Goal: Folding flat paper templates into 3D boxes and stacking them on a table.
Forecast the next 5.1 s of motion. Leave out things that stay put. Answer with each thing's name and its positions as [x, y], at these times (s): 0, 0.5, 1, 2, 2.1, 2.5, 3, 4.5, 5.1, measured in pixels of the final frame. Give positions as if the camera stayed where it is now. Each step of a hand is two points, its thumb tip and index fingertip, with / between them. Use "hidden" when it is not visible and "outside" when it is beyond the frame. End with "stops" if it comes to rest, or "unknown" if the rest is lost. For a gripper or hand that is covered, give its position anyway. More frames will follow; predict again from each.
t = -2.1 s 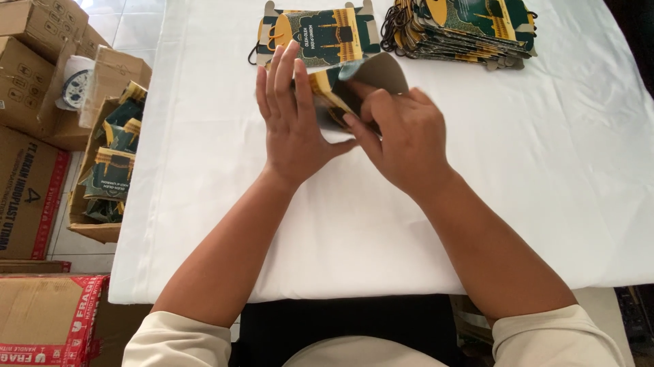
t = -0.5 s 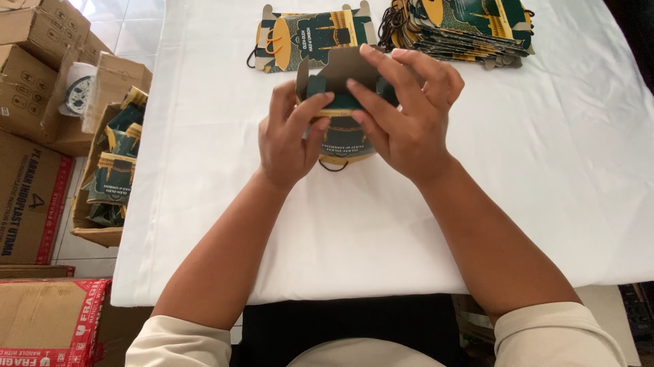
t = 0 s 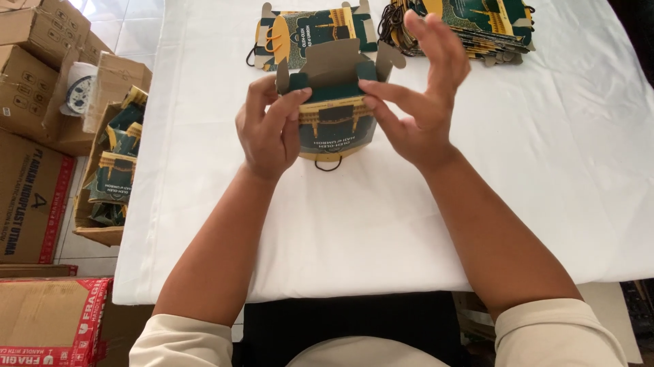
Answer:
green and yellow paper gift box with cord handle: [333, 107] [322, 109] [337, 103] [341, 102] [340, 101] [326, 96] [345, 94] [336, 101] [339, 95]
left hand: [288, 102]/[304, 92] [279, 87]/[294, 72] [333, 138]/[336, 102] [334, 133]/[332, 123] [334, 133]/[330, 122] [306, 112]/[246, 57] [339, 123]/[325, 80] [344, 137]/[319, 107] [325, 114]/[311, 89]
right hand: [365, 89]/[359, 88] [367, 111]/[348, 101] [344, 137]/[348, 91] [336, 128]/[333, 124] [336, 131]/[335, 121] [341, 122]/[361, 106] [362, 101]/[354, 92] [337, 132]/[335, 124] [369, 86]/[373, 84]

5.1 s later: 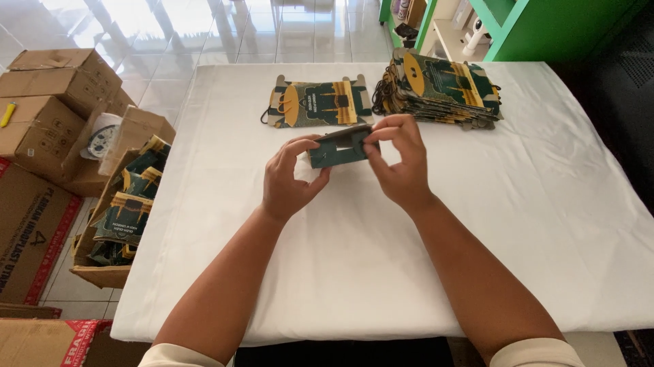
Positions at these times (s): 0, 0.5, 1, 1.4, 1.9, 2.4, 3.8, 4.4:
left hand: [327, 164]/[317, 143] [335, 170]/[336, 152] [336, 173]/[321, 167] [336, 172]/[320, 167] [337, 168]/[318, 165] [312, 164]/[330, 136] [332, 158]/[329, 154] [319, 153]/[313, 141]
right hand: [365, 143]/[368, 141] [342, 166]/[351, 161] [343, 156]/[351, 162] [343, 164]/[354, 169] [366, 163]/[342, 152] [381, 156]/[348, 145] [345, 165]/[341, 146] [358, 153]/[363, 132]

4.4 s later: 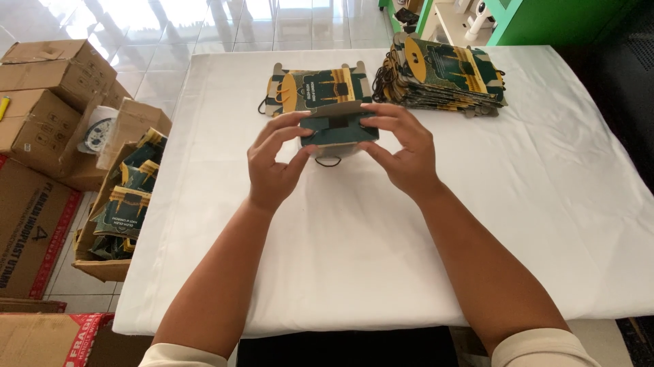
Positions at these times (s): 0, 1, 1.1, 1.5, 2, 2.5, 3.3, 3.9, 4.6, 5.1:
green and yellow paper gift box with cord handle: [336, 133] [336, 145] [344, 154] [346, 156] [345, 155] [345, 156] [337, 151] [336, 150] [341, 105] [331, 145]
left hand: [318, 144]/[311, 131] [355, 180]/[333, 145] [352, 191]/[339, 158] [348, 196]/[340, 160] [346, 191]/[333, 155] [348, 192]/[336, 158] [340, 178]/[319, 140] [349, 171]/[319, 136] [341, 151]/[320, 128] [341, 164]/[297, 112]
right hand: [358, 142]/[362, 121] [352, 159]/[353, 115] [360, 155]/[355, 115] [363, 141]/[353, 130] [345, 148]/[356, 134] [351, 143]/[355, 135] [344, 166]/[345, 122] [350, 163]/[347, 135] [370, 119]/[376, 98] [350, 148]/[350, 126]

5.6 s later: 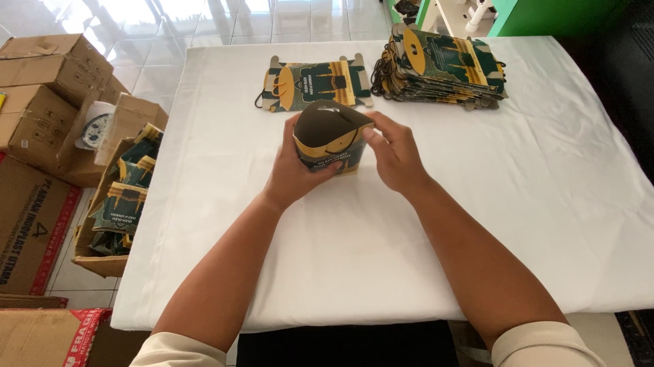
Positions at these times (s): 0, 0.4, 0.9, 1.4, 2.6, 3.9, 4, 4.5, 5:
left hand: [343, 167]/[310, 112] [347, 170]/[318, 117] [350, 180]/[327, 125] [339, 168]/[323, 123] [342, 159]/[305, 112] [334, 132]/[330, 127] [337, 133]/[333, 130] [342, 138]/[343, 139] [332, 133]/[342, 138]
right hand: [370, 128]/[348, 121] [343, 160]/[335, 136] [327, 184]/[345, 176] [340, 172]/[344, 141] [375, 125]/[387, 110] [348, 139]/[350, 139] [351, 135]/[350, 141] [346, 142]/[350, 148] [344, 145]/[351, 151]

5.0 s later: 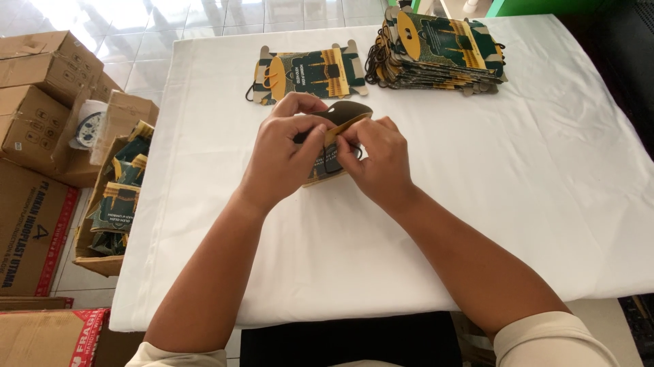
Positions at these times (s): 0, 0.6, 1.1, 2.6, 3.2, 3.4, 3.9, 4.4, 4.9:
green and yellow paper gift box with cord handle: [330, 145] [322, 149] [322, 158] [329, 147] [330, 151] stops
left hand: [322, 127]/[334, 131] [318, 135]/[328, 133] [331, 142]/[334, 141] [336, 98]/[330, 48] [339, 121]/[375, 75] [338, 123]/[366, 78] [344, 120]/[358, 80] [343, 124]/[357, 91] [347, 130]/[354, 118]
right hand: [336, 138]/[344, 144] [334, 141]/[340, 148] [336, 140]/[342, 143] [356, 121]/[351, 120] [355, 126]/[358, 126] [351, 127]/[358, 129] [353, 127]/[353, 129] [353, 121]/[357, 114] [353, 125]/[355, 122]

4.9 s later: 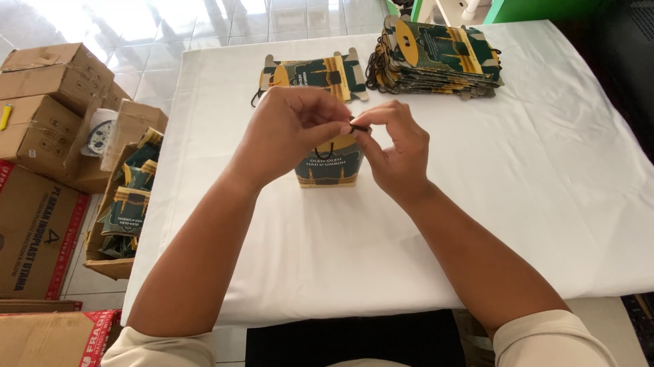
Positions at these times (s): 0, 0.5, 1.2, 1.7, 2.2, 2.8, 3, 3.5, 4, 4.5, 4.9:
green and yellow paper gift box with cord handle: [330, 154] [331, 155] [330, 157] [326, 151] [322, 154] [320, 155] [320, 154] [320, 155] [315, 141] [328, 151] [338, 151]
left hand: [347, 131]/[354, 120] [345, 118]/[346, 119] [351, 130]/[353, 114] [328, 130]/[329, 119] [305, 148]/[308, 121] [300, 147]/[298, 143] [300, 146]/[299, 144] [301, 143]/[285, 122] [295, 136]/[298, 127] [301, 146]/[312, 139] [340, 184]/[325, 144]
right hand: [352, 126]/[355, 123] [351, 126]/[352, 122] [360, 116]/[359, 121] [354, 125]/[344, 106] [337, 146]/[333, 123] [339, 148]/[337, 132] [341, 148]/[341, 133] [338, 142]/[340, 132] [329, 152]/[347, 122] [335, 140]/[335, 135] [344, 131]/[346, 128]

